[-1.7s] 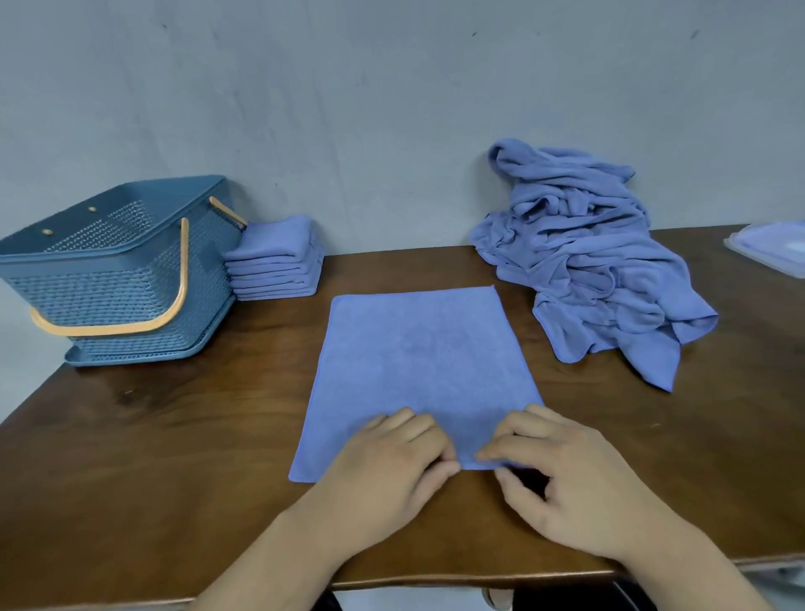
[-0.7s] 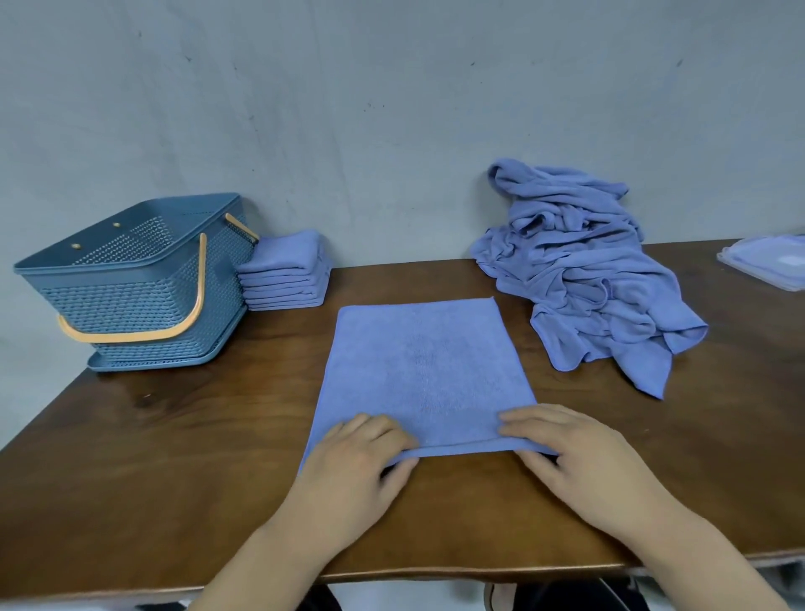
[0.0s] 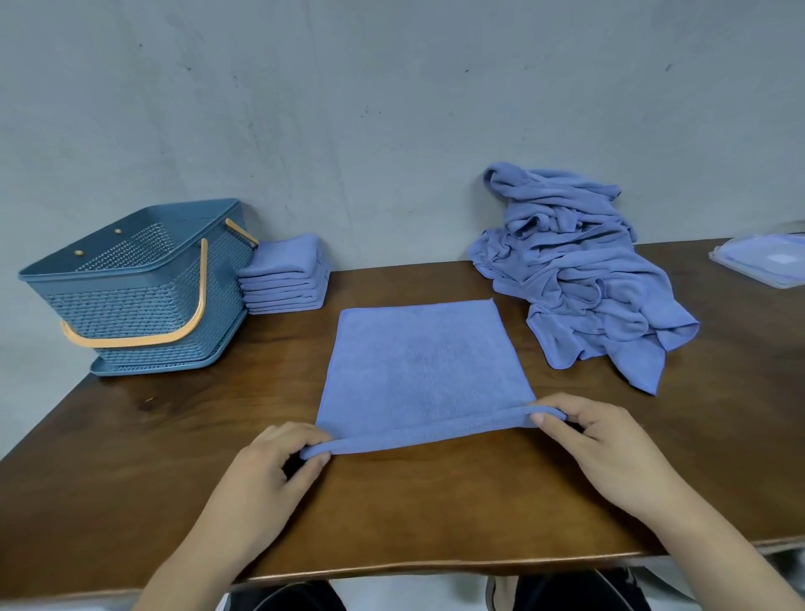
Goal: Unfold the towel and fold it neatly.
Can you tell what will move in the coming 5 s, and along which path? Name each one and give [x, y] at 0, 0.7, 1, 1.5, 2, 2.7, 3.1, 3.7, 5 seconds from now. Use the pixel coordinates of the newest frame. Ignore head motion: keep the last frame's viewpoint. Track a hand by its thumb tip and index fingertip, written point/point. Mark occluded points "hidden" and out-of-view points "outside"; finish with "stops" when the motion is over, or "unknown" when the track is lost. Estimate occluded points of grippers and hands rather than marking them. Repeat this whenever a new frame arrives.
blue towel: [425, 375] [424, 360] [427, 326] [427, 348] [424, 346] [422, 338] [424, 341] [437, 346] [447, 343]
left hand: [324, 460]/[336, 453] [313, 366]/[321, 371] [337, 276]/[338, 301] [348, 321]/[358, 313] [348, 316]/[351, 300] [406, 348]/[397, 313] [396, 358]/[390, 317] [419, 365]/[427, 332] [401, 352]/[400, 322]
right hand: [537, 411]/[521, 411] [535, 350]/[523, 346] [502, 266]/[501, 288] [500, 314]/[489, 308] [488, 312]/[489, 300] [433, 350]/[442, 307] [452, 350]/[462, 308] [484, 325]/[496, 321] [499, 326]/[503, 294]

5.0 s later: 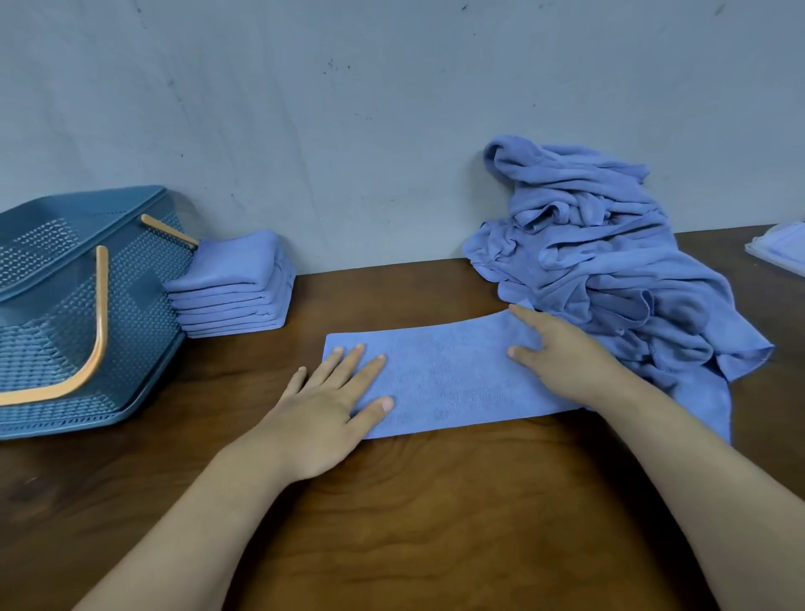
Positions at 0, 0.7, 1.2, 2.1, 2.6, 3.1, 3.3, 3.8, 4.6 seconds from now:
blue towel: [447, 375] [440, 390] [380, 406] [370, 409] [368, 401] [385, 397] [385, 395] [378, 394] [366, 353]
left hand: [388, 398]/[385, 350] [374, 392]/[369, 353] [284, 358]/[299, 348] [305, 365]/[311, 355] [302, 347]/[313, 356] [381, 381]/[366, 341] [371, 379]/[348, 344] [342, 361]/[307, 381] [318, 315]/[338, 306]
right hand: [512, 349]/[513, 305] [512, 359]/[501, 301] [375, 362]/[369, 320] [360, 354]/[334, 318] [350, 430]/[352, 359] [365, 422]/[372, 342] [376, 410]/[381, 347] [399, 369]/[427, 379] [402, 330]/[416, 287]

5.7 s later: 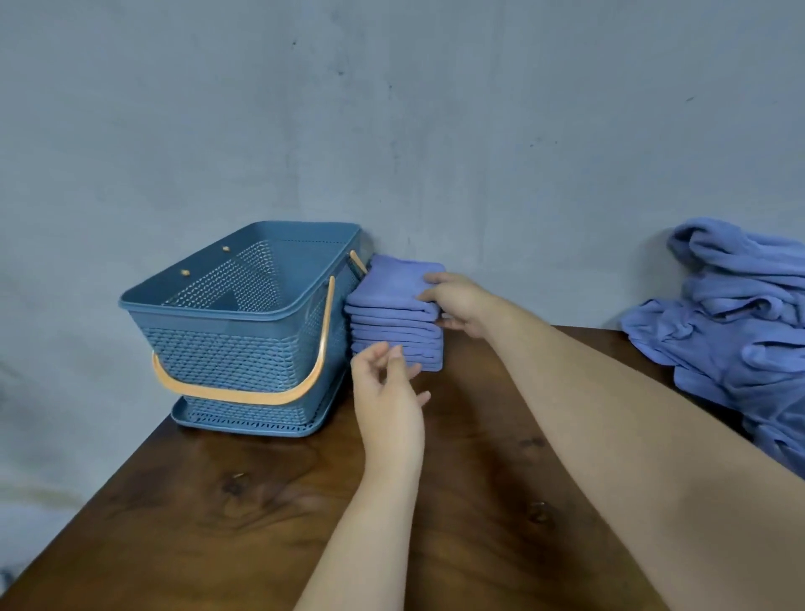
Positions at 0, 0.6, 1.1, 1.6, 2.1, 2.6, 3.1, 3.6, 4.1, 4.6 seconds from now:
blue towel with logo: [733, 248] [733, 248] [733, 248] [733, 248] [726, 251] [653, 324] [612, 383] [606, 410] [565, 475] [586, 489]
left hand: [390, 350]/[385, 343] [422, 356]/[417, 345] [593, 447]/[597, 404] [616, 450]/[611, 412] [584, 436]/[585, 406] [530, 394]/[523, 365] [580, 431]/[563, 386] [598, 419]/[581, 467] [550, 430]/[519, 397] [600, 432]/[607, 410]
right hand: [420, 299]/[422, 279] [449, 296]/[442, 267] [667, 408]/[660, 366] [772, 394]/[770, 358] [741, 268]/[743, 245] [639, 323]/[607, 290] [644, 444]/[637, 395] [646, 447]/[648, 461] [640, 457]/[632, 400] [635, 494]/[616, 460]

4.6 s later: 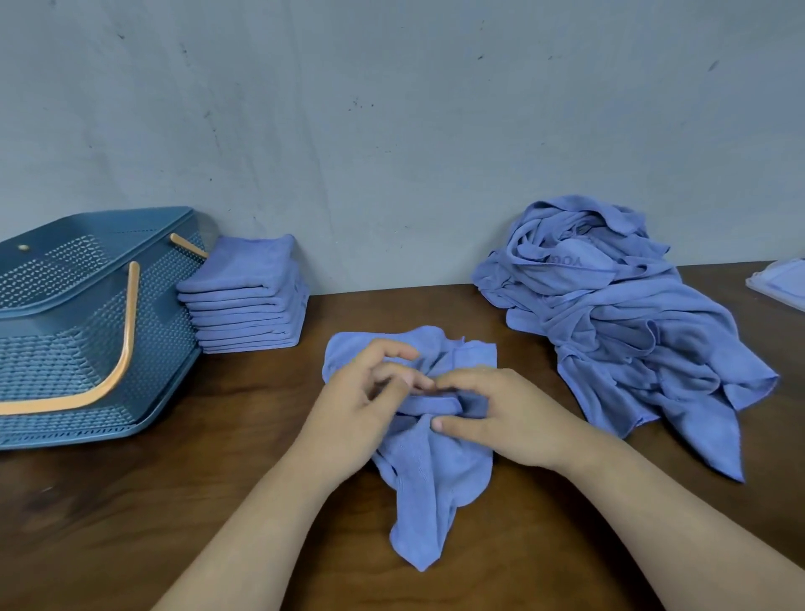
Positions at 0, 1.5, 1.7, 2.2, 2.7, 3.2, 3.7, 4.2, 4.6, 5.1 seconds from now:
blue towel with logo: [421, 428] [419, 417] [409, 414] [386, 433] [393, 459] [445, 458] [433, 463] [422, 457] stops
left hand: [401, 373]/[410, 352] [351, 368]/[347, 372] [330, 365]/[317, 378] [279, 363]/[296, 376] [345, 388]/[342, 398] [356, 378]/[365, 381] [343, 368]/[321, 368] [358, 345]/[347, 340] [357, 338]/[324, 326] [349, 367]/[346, 350]
right hand: [434, 422]/[423, 396] [490, 365]/[480, 362] [470, 439]/[450, 405] [435, 451]/[416, 446] [452, 411]/[419, 409] [507, 370]/[491, 371] [468, 390]/[458, 355] stops

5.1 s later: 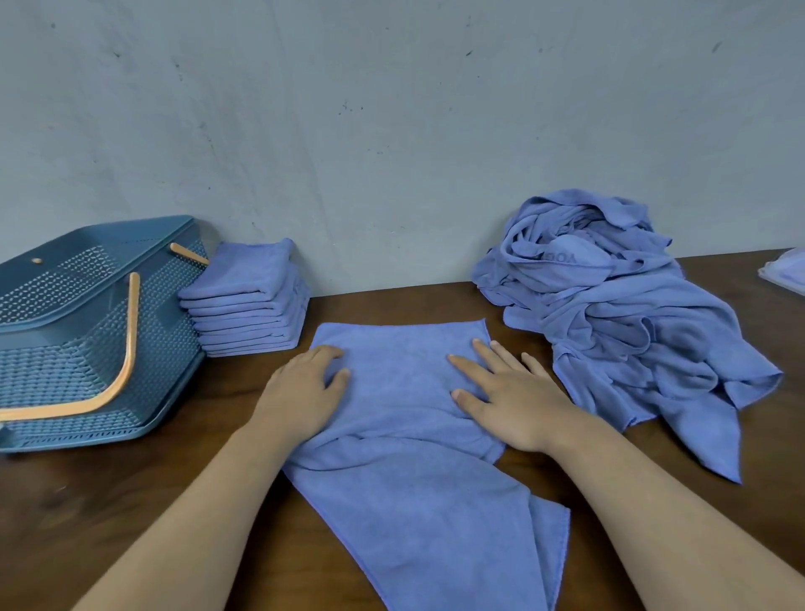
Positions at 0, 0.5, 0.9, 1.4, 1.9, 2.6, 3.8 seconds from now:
blue towel with logo: [421, 456] [424, 418] [425, 413] [424, 413] [415, 421] [391, 433] [419, 431]
left hand: [344, 368]/[343, 352] [353, 330]/[345, 316] [333, 303]/[342, 313] [382, 440]/[385, 451] [385, 476]/[377, 485] [368, 525]/[347, 524] [295, 434]/[313, 462]
right hand: [458, 388]/[453, 349] [449, 331]/[446, 303] [455, 313]/[450, 302] [488, 398]/[475, 403] [526, 437]/[515, 427] [494, 484]/[486, 443] [518, 408]/[506, 412]

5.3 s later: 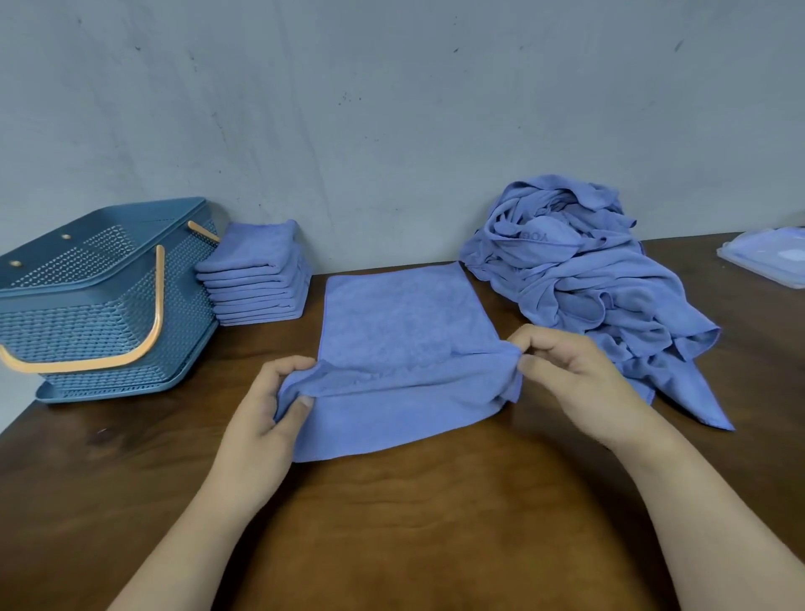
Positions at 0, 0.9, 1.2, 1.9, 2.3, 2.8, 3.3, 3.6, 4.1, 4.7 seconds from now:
blue towel with logo: [402, 365] [412, 404] [410, 408] [423, 363] [419, 409] [417, 455] [419, 447] [414, 451] [417, 448] [410, 427]
left hand: [311, 394]/[313, 364] [340, 451]/[352, 453] [331, 413]/[334, 434] [384, 319]/[380, 304] [390, 386]/[385, 346] [381, 374]/[382, 344] [332, 358]/[328, 333] [298, 346]/[306, 331] [322, 379]/[317, 380] [313, 335]/[309, 316]
right hand: [516, 363]/[503, 374] [487, 432]/[494, 441] [494, 381]/[505, 394] [468, 301]/[461, 288] [437, 373]/[433, 336] [425, 383]/[412, 350] [467, 351]/[463, 321] [485, 345]/[471, 339] [496, 367]/[492, 363] [477, 314]/[471, 297]

